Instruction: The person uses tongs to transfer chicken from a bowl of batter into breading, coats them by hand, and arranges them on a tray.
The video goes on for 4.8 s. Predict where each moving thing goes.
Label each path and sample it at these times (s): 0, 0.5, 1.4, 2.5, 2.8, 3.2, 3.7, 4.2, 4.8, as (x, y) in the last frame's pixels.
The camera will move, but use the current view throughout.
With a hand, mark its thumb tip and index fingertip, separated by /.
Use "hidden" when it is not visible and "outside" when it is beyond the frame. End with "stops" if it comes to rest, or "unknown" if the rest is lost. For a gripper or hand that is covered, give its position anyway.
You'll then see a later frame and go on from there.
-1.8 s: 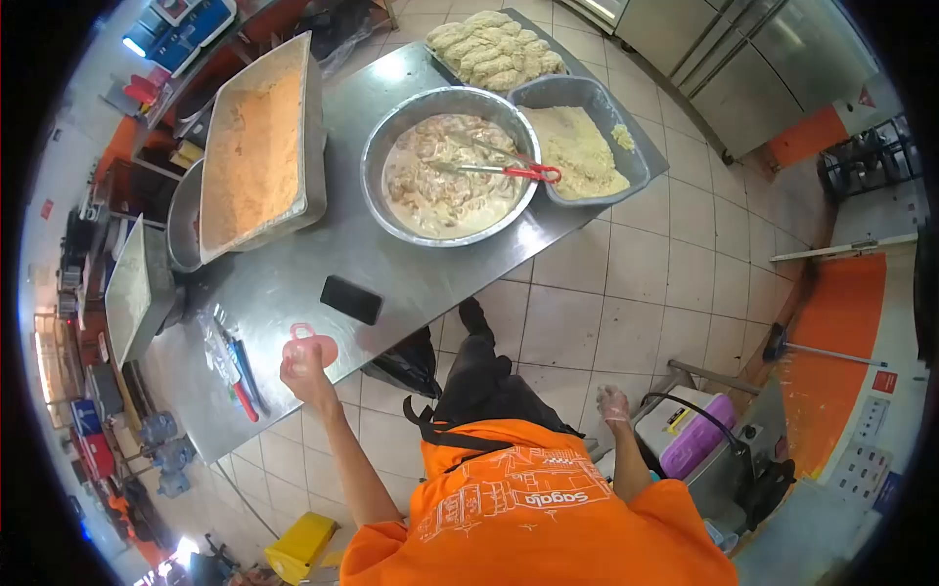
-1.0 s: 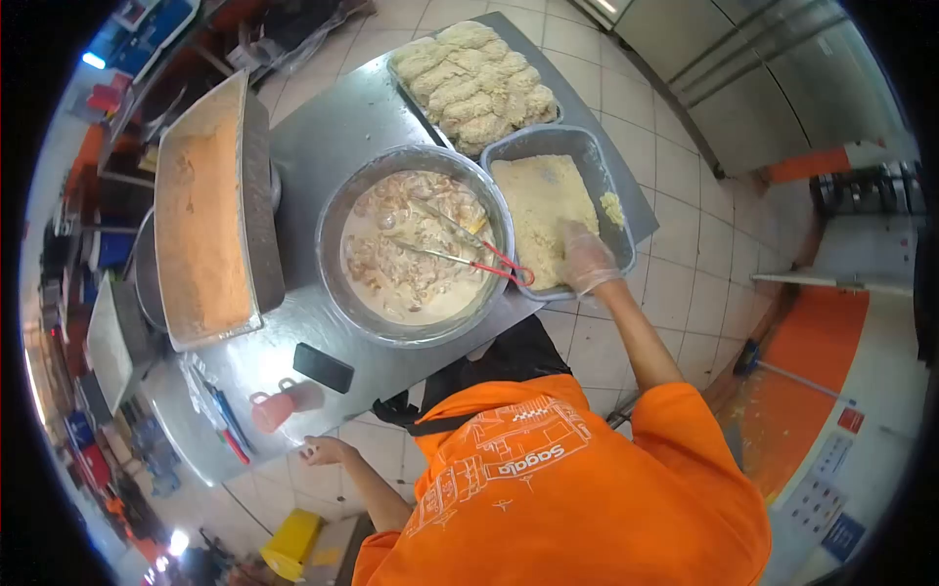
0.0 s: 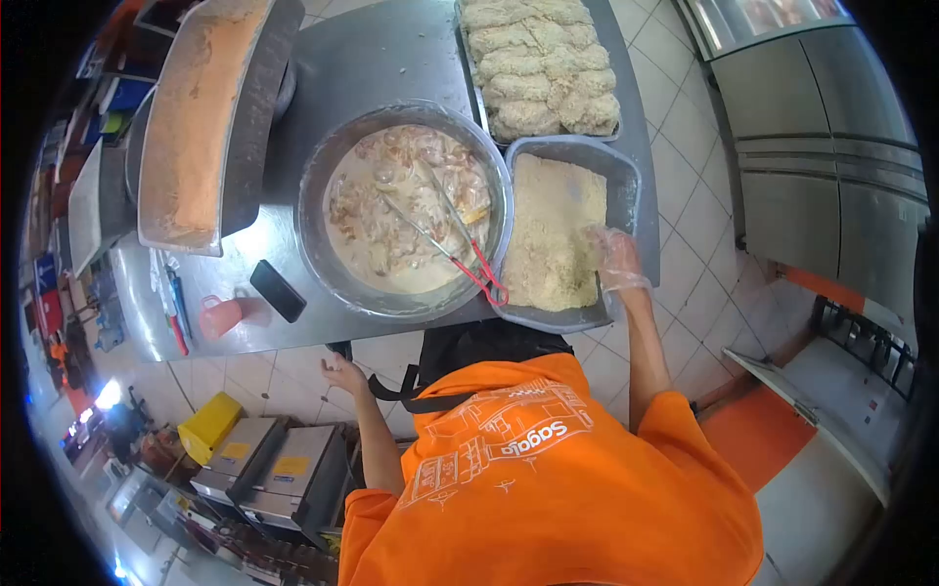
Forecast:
red-handled metal tongs: (455, 245) (455, 245) (436, 221) (438, 179) (423, 181) (452, 177) (480, 198) (457, 195) (495, 190)
left hand: (335, 353)/(318, 361) (364, 361)/(362, 356) (362, 328)/(369, 341) (358, 327)/(362, 337) stops
right hand: (592, 240)/(592, 236) (586, 263)/(589, 267) (452, 242)/(456, 220) (442, 196)/(451, 176) (420, 203)/(440, 179) (453, 191)/(464, 172) (483, 224)/(494, 210) (449, 222)/(462, 189) (492, 226)/(497, 213)

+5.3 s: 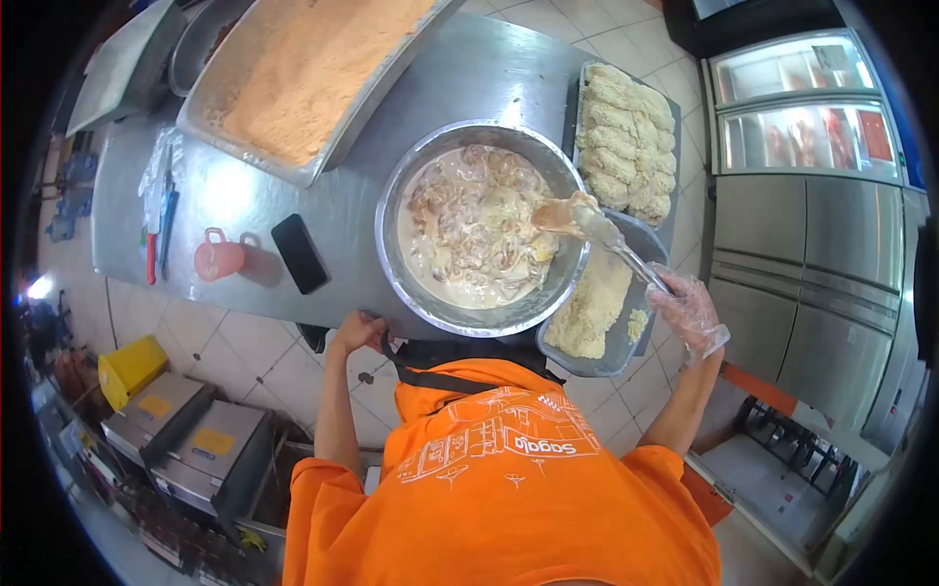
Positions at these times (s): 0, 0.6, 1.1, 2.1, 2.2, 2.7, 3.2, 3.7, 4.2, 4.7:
red-handled metal tongs: (625, 253) (707, 336) (625, 339) (520, 281) stops
chicken piece: (559, 217) (663, 282) (601, 292) (601, 292) (601, 292) (601, 292) hidden hidden hidden hidden
right hand: (650, 295)/(650, 284) (717, 370)/(721, 356) (643, 382)/(659, 351) (625, 310)/(608, 308) (630, 306)/(614, 305) (592, 313)/(594, 311) (587, 315)/(583, 318) (643, 301)/(625, 291) (603, 258)/(615, 245) (607, 267)/(626, 249)

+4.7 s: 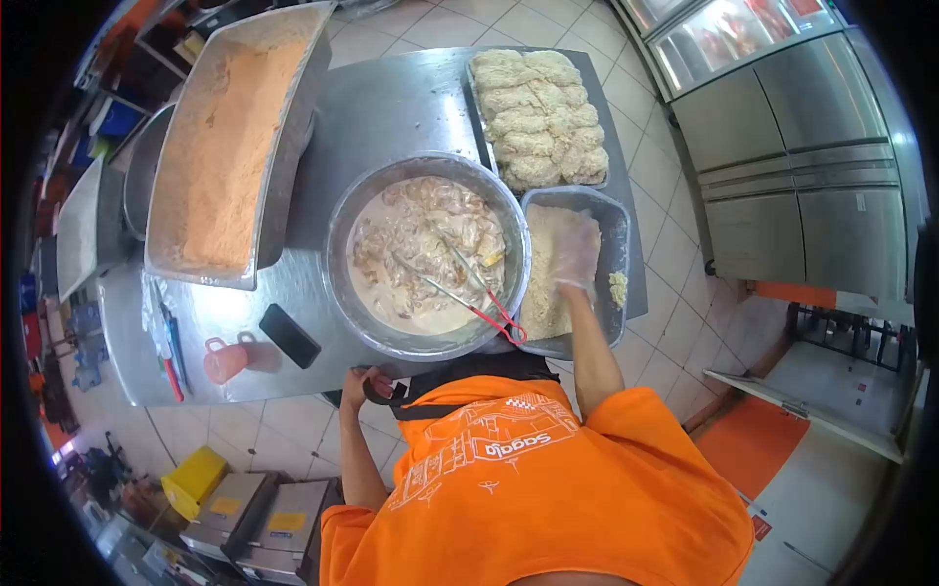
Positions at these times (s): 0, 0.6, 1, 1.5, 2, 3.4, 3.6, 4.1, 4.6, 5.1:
chicken piece: hidden (567, 262) (581, 252) (561, 262) (561, 262) (548, 280) (550, 280) (561, 262) stops
right hand: (567, 242)/(579, 217) (563, 241)/(570, 248) (579, 246)/(579, 238) (564, 304)/(571, 299) (610, 268)/(591, 266) (556, 273)/(554, 268) (562, 268)/(549, 265) (576, 275)/(587, 264) (573, 299)/(563, 298) (553, 252)/(573, 236)

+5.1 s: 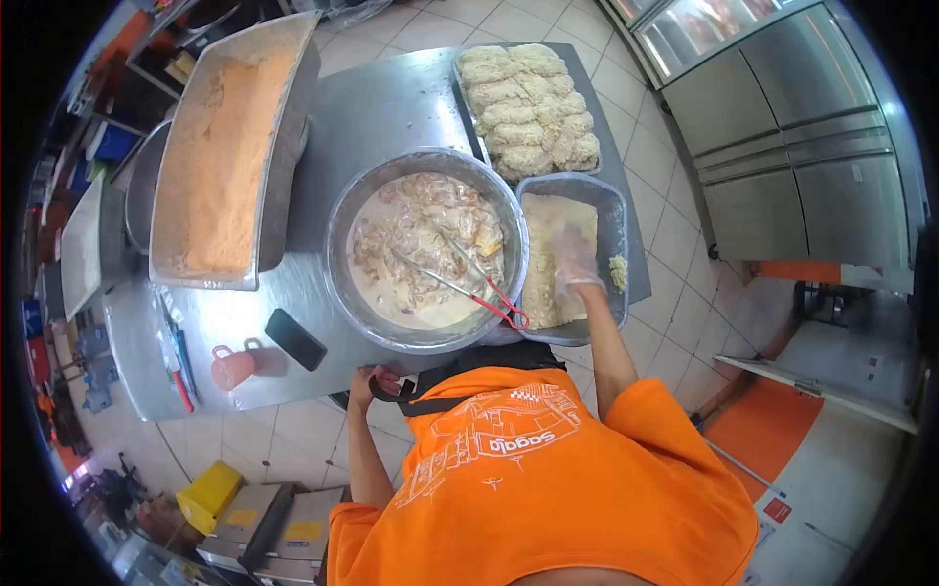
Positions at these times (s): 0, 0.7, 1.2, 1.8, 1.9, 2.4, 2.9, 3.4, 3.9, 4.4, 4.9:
chicken piece: (563, 246) (567, 240) (569, 256) (565, 250) (565, 250) (569, 252) (572, 254) (576, 256) (590, 241) (576, 251) (582, 239)
right hand: (551, 239)/(570, 222) (554, 246)/(578, 233) (586, 244)/(574, 241) (560, 310)/(563, 312) (564, 309)/(564, 307) (551, 242)/(572, 233) (558, 248)/(581, 233) (587, 250)/(580, 243) (606, 233)/(599, 223) (586, 244)/(579, 233) (599, 225)/(585, 222)

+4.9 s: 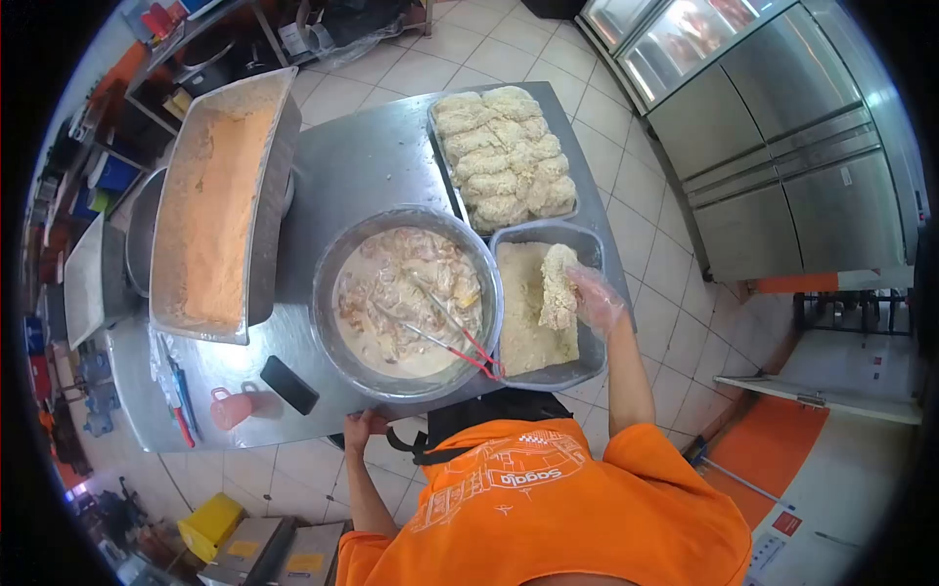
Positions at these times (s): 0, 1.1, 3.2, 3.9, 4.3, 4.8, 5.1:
red-handled metal tongs: (450, 337) (450, 337) (450, 337) (450, 337) (440, 332) (416, 295) (430, 312)
chicken piece: (558, 286) (496, 113) (500, 113) (500, 113) hidden hidden hidden
left hand: (368, 408)/(380, 418) (376, 410)/(377, 419) (366, 413)/(370, 420) (331, 410)/(328, 420) (331, 403)/(327, 413) (330, 413)/(328, 423) (330, 414)/(327, 424)
right hand: (573, 272)/(559, 269) (483, 90)/(484, 97) (557, 280)/(557, 272) (545, 290)/(538, 275) (453, 342)/(454, 328) (431, 316)/(451, 304) (449, 337)/(463, 315)

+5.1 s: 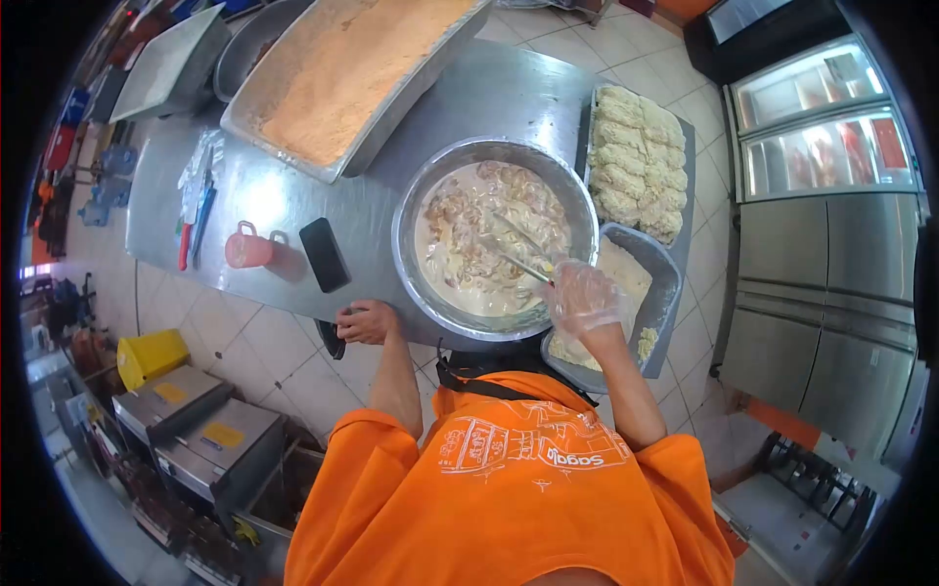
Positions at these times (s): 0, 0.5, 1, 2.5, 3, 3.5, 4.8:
red-handled metal tongs: (531, 256) (534, 247) (555, 253) (538, 207) (554, 223) (527, 246) (508, 316)
right hand: (543, 288)/(564, 275) (555, 264)/(569, 263) (583, 275)/(581, 261) (569, 224)/(573, 218) (592, 251)/(583, 221) (550, 270)/(565, 257) (537, 340)/(549, 332)

